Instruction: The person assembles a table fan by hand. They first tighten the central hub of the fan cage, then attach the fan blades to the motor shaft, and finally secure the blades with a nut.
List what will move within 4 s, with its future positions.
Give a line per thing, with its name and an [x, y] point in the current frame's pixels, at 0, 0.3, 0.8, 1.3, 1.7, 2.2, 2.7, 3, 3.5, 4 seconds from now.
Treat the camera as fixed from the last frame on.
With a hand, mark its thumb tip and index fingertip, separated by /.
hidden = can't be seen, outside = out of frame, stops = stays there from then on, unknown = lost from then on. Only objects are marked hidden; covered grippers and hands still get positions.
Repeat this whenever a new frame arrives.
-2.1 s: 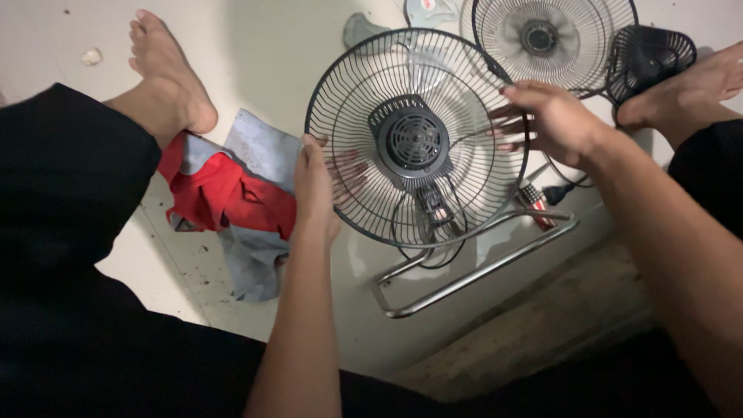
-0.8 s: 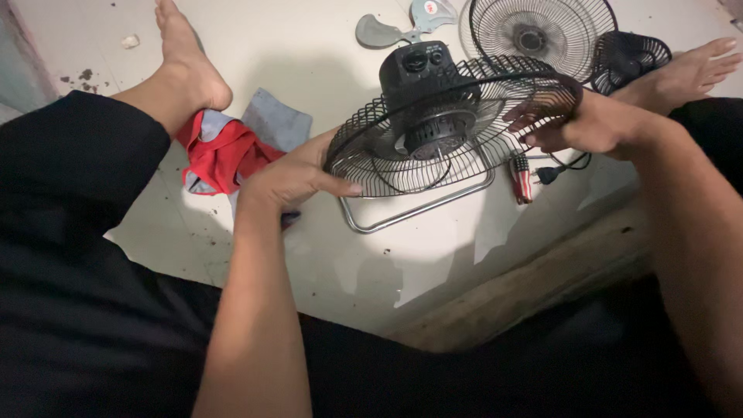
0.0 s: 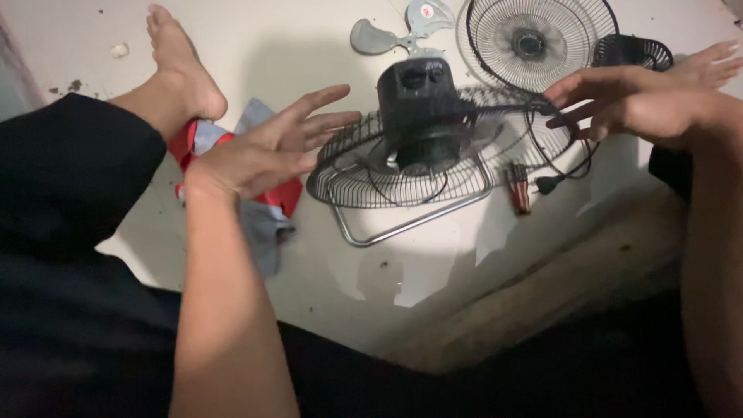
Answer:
black table fan with rear cage and metal stand: [427, 142] [434, 104] stops
three-bladed metal fan propeller: [409, 41] [409, 41] [409, 41] [402, 44] [417, 8] outside outside [484, 168] [436, 198] [432, 201]
left hand: [315, 168]/[343, 94] [330, 84]/[358, 75] [377, 43]/[370, 43] [374, 48]/[372, 45] [343, 30]/[329, 24] [303, 2]/[309, 5] [267, 7]/outside [309, 133]/[305, 122] [332, 142]/[320, 128] [333, 143]/[323, 132]
right hand: [593, 132]/[551, 97] [543, 98]/[517, 88] [448, 78]/[454, 71] [441, 89]/[437, 88] [475, 49]/[471, 46] [551, 7]/[548, 5] [599, 54]/[598, 42] [525, 197]/[520, 194] [524, 183]/[541, 178] [525, 149]/[533, 117]

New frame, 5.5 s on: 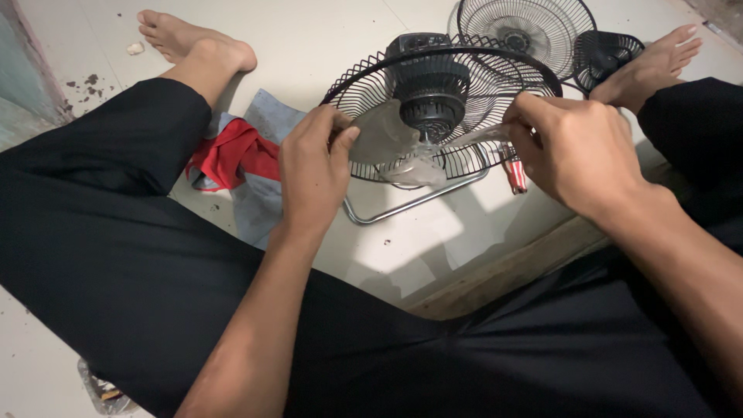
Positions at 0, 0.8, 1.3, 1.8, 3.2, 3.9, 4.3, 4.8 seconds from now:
black table fan with rear cage and metal stand: [432, 104] [432, 104] [432, 104] [433, 98] [391, 66] [395, 69] [395, 70] [399, 74]
three-bladed metal fan propeller: [425, 150] [424, 149] [424, 147] [425, 141] [408, 57] [413, 58] [411, 61] [413, 71]
left hand: [353, 129]/[342, 123] [357, 125]/[350, 115] [356, 130]/[334, 114] [366, 156]/[339, 149] [289, 13]/[313, 41] [298, 22]/[323, 43] [301, 17]/[327, 38] [303, 21]/[328, 44]
right hand: [512, 131]/[516, 125] [505, 150]/[518, 132] [484, 141]/[501, 136] [481, 134]/[497, 121] [432, 92]/[436, 99] [418, 67]/[419, 80] [415, 66]/[416, 75] [420, 85]/[422, 83]

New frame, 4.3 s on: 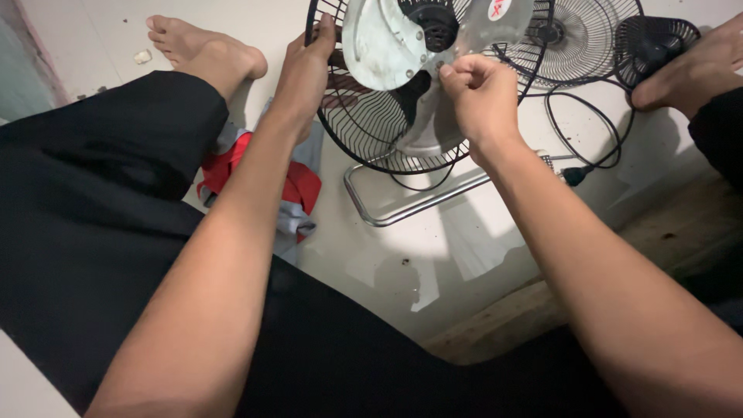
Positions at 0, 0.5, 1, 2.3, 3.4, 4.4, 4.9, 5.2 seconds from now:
black table fan with rear cage and metal stand: [420, 73] [425, 77] [432, 79] [456, 119] [446, 127] stops
three-bladed metal fan propeller: [438, 64] [439, 75] [439, 86] [450, 162] [445, 167] stops
left hand: [326, 16]/[351, 39] [329, 20]/[352, 45] [334, 35]/[358, 55] [375, 99]/[385, 104] [409, 124]/[392, 78] [356, 168]/[350, 143] [359, 150]/[348, 132] [385, 161]/[379, 126]
right hand: [441, 69]/[443, 78] [446, 89]/[448, 87] [446, 95]/[451, 100] [454, 172]/[464, 161] [468, 198]/[472, 152] [525, 184]/[577, 141] [523, 178]/[567, 137] [527, 181]/[522, 150]

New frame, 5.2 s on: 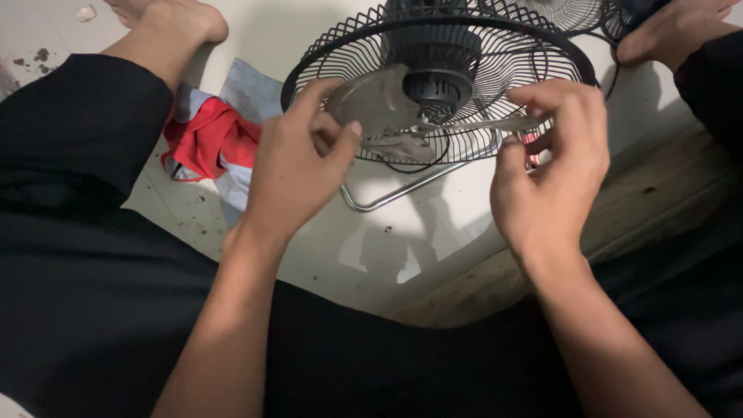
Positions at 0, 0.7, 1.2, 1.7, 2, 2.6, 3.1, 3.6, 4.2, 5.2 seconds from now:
three-bladed metal fan propeller: [423, 128] [420, 130] [420, 130] [420, 130] [420, 130] [420, 130] [420, 130] [420, 130] [431, 102] [444, 99]
small metal screw: hidden hidden [477, 47] hidden hidden hidden hidden [503, 27] [461, 80] [465, 78]
left hand: [356, 127]/[346, 84] [331, 108]/[319, 72] outside outside [434, 4]/[433, 17] unknown
right hand: [519, 145]/[514, 109] outside [514, 41]/[510, 41] [472, 70]/[473, 71] [465, 64]/[463, 62] [468, 50]/[467, 47] outside [528, 28]/[526, 13] [471, 84]/[471, 70] [474, 85]/[472, 71]

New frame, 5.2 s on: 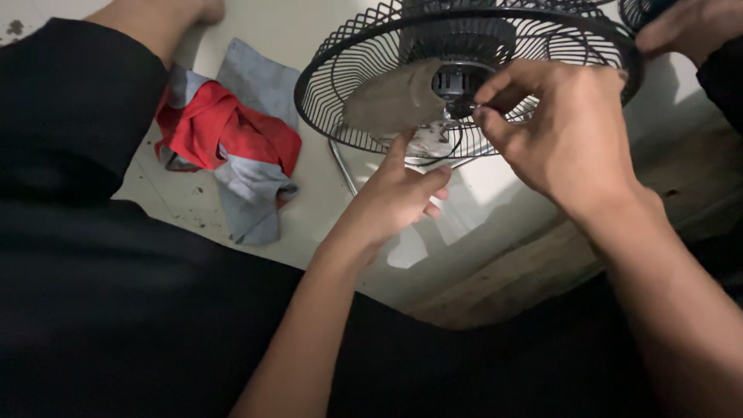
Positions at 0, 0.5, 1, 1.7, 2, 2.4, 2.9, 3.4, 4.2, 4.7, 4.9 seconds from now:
small metal screw: [474, 107] [465, 121] stops
right hand: [484, 115]/[483, 101] [479, 120]/[474, 117] [479, 126]/[480, 121] [475, 123]/[492, 95] [472, 126]/[489, 95] [476, 129]/[480, 126] [476, 132]/[481, 126] [480, 128]/[476, 119] [471, 125]/[474, 116] [473, 124]/[475, 119] [471, 126]/[479, 122]

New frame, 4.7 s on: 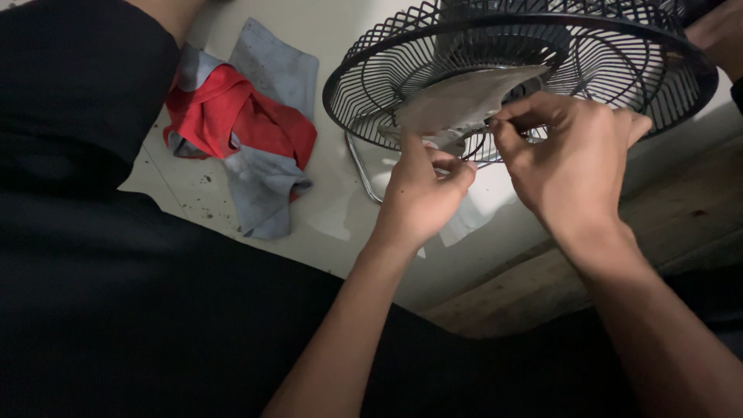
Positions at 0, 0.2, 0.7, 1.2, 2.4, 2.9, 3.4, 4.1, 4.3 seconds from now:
left hand: [469, 164]/[430, 134] [470, 164]/[431, 131] [470, 165]/[429, 126] [470, 165]/[430, 129] [473, 148]/[462, 158] [479, 132]/[482, 127] [480, 136]/[476, 158] [480, 134]/[480, 138] [480, 134]/[478, 131]
right hand: [499, 122]/[502, 117] [497, 124]/[505, 120] [498, 124]/[507, 121] [497, 132]/[503, 126] [499, 135]/[505, 125] [504, 132]/[509, 123] [502, 131]/[510, 121] [498, 130]/[510, 123] [497, 136]/[509, 131]

